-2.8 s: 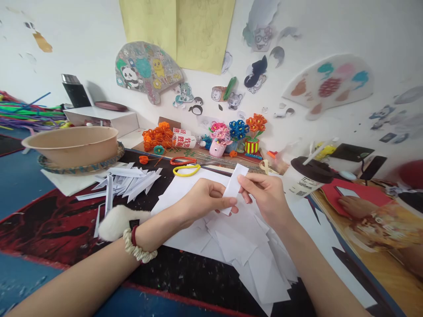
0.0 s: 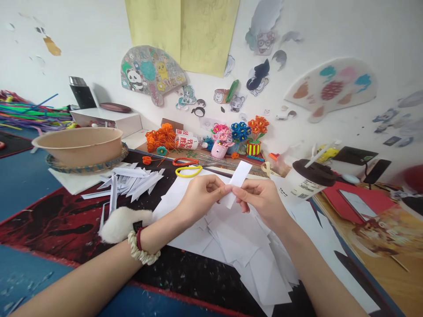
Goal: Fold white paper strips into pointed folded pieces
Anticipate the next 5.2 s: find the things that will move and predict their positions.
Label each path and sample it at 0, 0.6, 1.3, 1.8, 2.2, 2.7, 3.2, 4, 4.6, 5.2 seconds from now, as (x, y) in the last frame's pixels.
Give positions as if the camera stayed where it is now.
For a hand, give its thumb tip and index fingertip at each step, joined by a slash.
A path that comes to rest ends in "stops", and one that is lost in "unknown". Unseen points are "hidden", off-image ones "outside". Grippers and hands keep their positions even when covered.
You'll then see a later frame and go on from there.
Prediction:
white paper strip: (236, 183) (230, 190) (219, 210) (222, 199) (221, 213) (219, 213) (241, 195) (243, 190) (241, 197) (236, 203)
left hand: (234, 187)/(225, 195) (232, 185)/(224, 192) (224, 173)/(218, 181) (228, 177)/(222, 188) (230, 183)/(222, 196) (231, 185)/(220, 196) (232, 207)/(227, 213) (235, 195)/(224, 208) (233, 185)/(229, 198) (239, 196)/(234, 204)
right hand: (231, 189)/(238, 203) (224, 196)/(233, 209) (214, 221)/(229, 230) (219, 201)/(227, 214) (229, 184)/(233, 200) (228, 183)/(228, 197) (253, 169)/(254, 184) (251, 169)/(248, 182) (246, 172)/(249, 189) (242, 175)/(238, 185)

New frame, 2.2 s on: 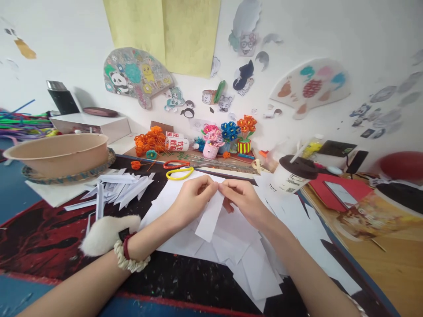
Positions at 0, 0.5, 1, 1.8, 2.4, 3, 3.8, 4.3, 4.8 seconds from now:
white paper strip: (211, 214) (210, 215) (231, 195) (232, 190) (231, 197) (226, 203) (216, 179) (220, 187) (216, 183)
left hand: (219, 184)/(212, 197) (220, 186)/(210, 198) (223, 207)/(218, 213) (225, 195)/(215, 209) (222, 186)/(220, 199) (229, 196)/(224, 204) (213, 182)/(209, 183) (218, 179)/(214, 188) (224, 181)/(219, 185)
right hand: (218, 185)/(223, 200) (217, 184)/(218, 197) (241, 169)/(243, 183) (239, 169)/(237, 182) (235, 172)/(239, 188) (230, 175)/(228, 186) (222, 184)/(222, 190) (227, 181)/(214, 195) (219, 192)/(215, 188)

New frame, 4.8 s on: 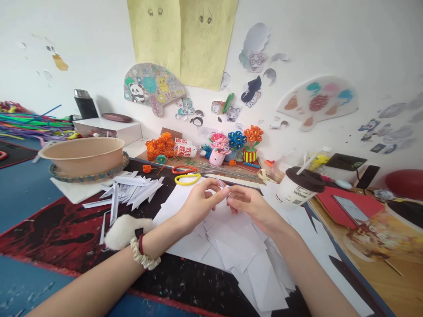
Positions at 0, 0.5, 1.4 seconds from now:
left hand: (232, 188)/(228, 191) (222, 191)/(222, 195) (219, 183)/(213, 190)
right hand: (227, 199)/(223, 194) (231, 190)/(222, 194) (228, 193)/(225, 206)

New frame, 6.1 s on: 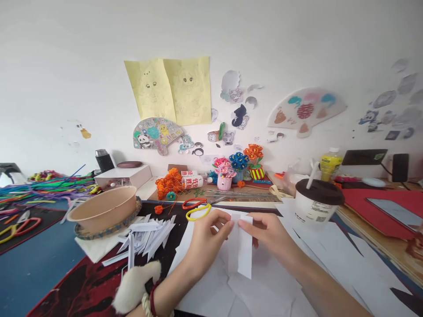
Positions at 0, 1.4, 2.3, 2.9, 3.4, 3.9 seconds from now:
white paper strip: (241, 246) (242, 251) (246, 247) (250, 250) stops
left hand: (236, 221)/(234, 224) (238, 224)/(233, 224) (235, 222)/(230, 234) (236, 222)/(235, 229) stops
right hand: (238, 219)/(243, 235) (239, 218)/(239, 242) (234, 229)/(251, 249) (237, 230)/(243, 245) (239, 231)/(263, 243) (236, 235)/(261, 244)

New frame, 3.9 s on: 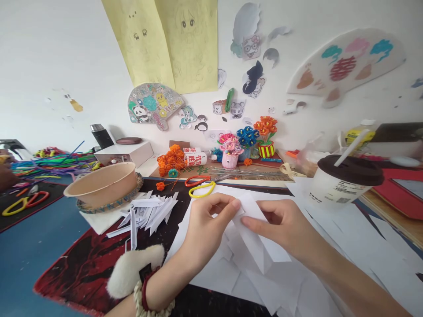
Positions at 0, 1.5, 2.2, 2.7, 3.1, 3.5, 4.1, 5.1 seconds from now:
white paper strip: (259, 233) (263, 237) (266, 230) (264, 229) (254, 209) (252, 180) (249, 188) (246, 185)
left hand: (240, 202)/(242, 211) (244, 203)/(242, 211) (241, 206)/(231, 222) (240, 203)/(233, 218) (235, 193)/(230, 198) (240, 196)/(231, 205) (229, 209)/(244, 210) (243, 205)/(238, 214)
right hand: (243, 217)/(273, 227) (244, 214)/(276, 224) (246, 209)/(271, 225) (247, 209)/(257, 223) (258, 195)/(249, 199) (251, 197)/(240, 197) (252, 199)/(258, 214) (246, 203)/(250, 219)

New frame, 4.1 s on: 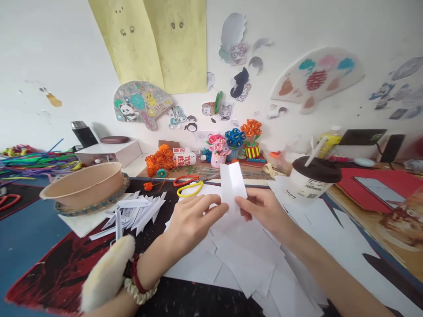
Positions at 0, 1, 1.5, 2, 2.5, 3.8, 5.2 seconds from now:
white paper strip: (233, 187) (230, 184) (224, 183) (227, 185) (226, 185) (224, 186) (230, 187)
left hand: (214, 207)/(228, 208) (227, 203)/(222, 211) (227, 202)/(219, 212) (229, 203)/(219, 212) (229, 203)/(219, 213) (228, 203)/(220, 215) (225, 202)/(225, 218)
right hand: (235, 197)/(240, 210) (229, 201)/(233, 216) (227, 206)/(232, 220) (224, 210)/(226, 219) (223, 212)/(226, 223) (225, 209)/(225, 222) (230, 208)/(232, 219)

